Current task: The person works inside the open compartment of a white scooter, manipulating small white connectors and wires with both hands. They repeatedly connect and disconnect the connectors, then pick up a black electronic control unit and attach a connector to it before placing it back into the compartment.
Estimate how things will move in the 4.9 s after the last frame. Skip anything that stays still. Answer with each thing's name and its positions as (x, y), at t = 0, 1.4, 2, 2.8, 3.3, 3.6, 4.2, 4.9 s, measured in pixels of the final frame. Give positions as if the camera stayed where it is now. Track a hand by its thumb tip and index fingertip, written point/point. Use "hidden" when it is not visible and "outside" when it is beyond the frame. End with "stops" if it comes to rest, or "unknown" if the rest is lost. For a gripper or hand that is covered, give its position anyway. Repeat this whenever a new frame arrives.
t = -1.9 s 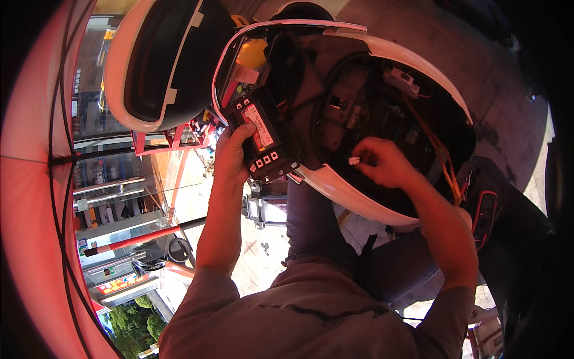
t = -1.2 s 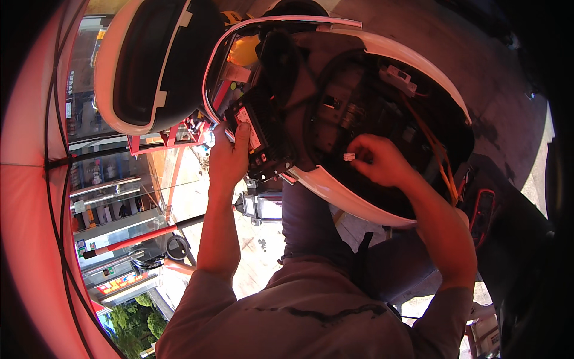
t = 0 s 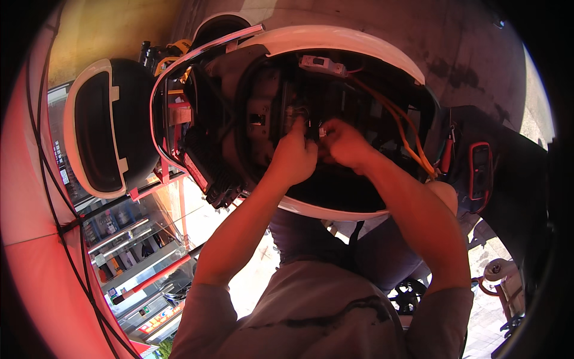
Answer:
small white plastic connector: (323, 132) (313, 148) (315, 150) (313, 145) (317, 147) (315, 147) (314, 146) (320, 144)
left hand: (309, 140)/(302, 119) (299, 153)/(303, 147) stops
right hand: (321, 138)/(317, 133) (318, 152)/(314, 143) (318, 155)/(315, 145) (313, 152)/(310, 144) (324, 156)/(319, 147) (318, 152)/(313, 144) (315, 155)/(313, 144) (322, 149)/(318, 141)

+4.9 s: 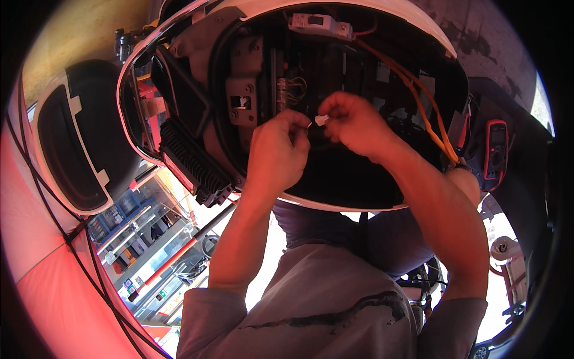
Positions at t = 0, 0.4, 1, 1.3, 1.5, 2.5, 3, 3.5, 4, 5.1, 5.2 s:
left hand: (299, 130)/(302, 122) (306, 123)/(308, 116) (306, 124)/(304, 115) (307, 124)/(304, 119) (306, 124)/(303, 120) (308, 125)/(306, 124) stops
right hand: (325, 126)/(319, 116) (325, 116)/(318, 110) (328, 113)/(321, 110) (327, 114)/(321, 112) (326, 114)/(320, 113) (328, 125)/(323, 112) stops

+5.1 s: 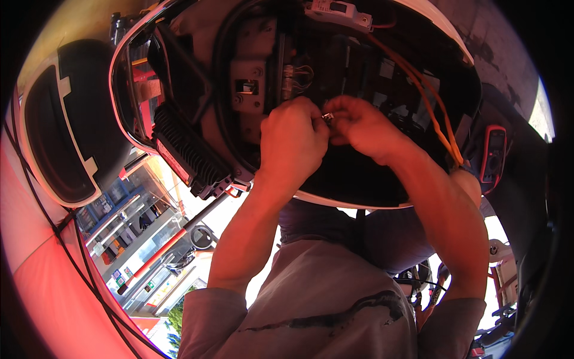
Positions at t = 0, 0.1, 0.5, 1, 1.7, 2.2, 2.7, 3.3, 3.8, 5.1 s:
small white plastic connector: (328, 117) (328, 117) (329, 118) (332, 115) (327, 113) (327, 113) (327, 110) (327, 111) (328, 110) (344, 98)
left hand: (315, 120)/(312, 117) (315, 121)/(313, 118) (317, 122)/(315, 118) (315, 124)/(312, 119) (312, 119)/(309, 118) (311, 119)/(310, 117) (310, 119)/(306, 105) (310, 117)/(311, 100) (311, 118)/(309, 113) (332, 119)/(326, 102)
right hand: (332, 120)/(321, 112) (333, 120)/(321, 112) (334, 118)/(321, 112) (331, 122)/(324, 108) (326, 120)/(324, 108) (325, 121)/(323, 109) (326, 119)/(323, 106) (329, 120)/(325, 106) (326, 117)/(325, 100) (344, 105)/(338, 93)

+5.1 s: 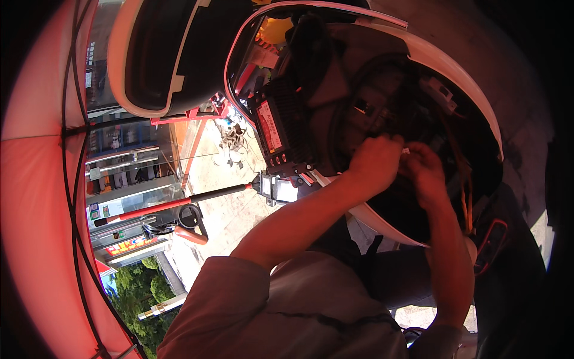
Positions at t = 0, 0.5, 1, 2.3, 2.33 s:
left hand: (392, 162)/(393, 147) (392, 161)/(393, 148) (390, 162)/(391, 149) (383, 150)/(383, 148) (383, 150)/(383, 148)

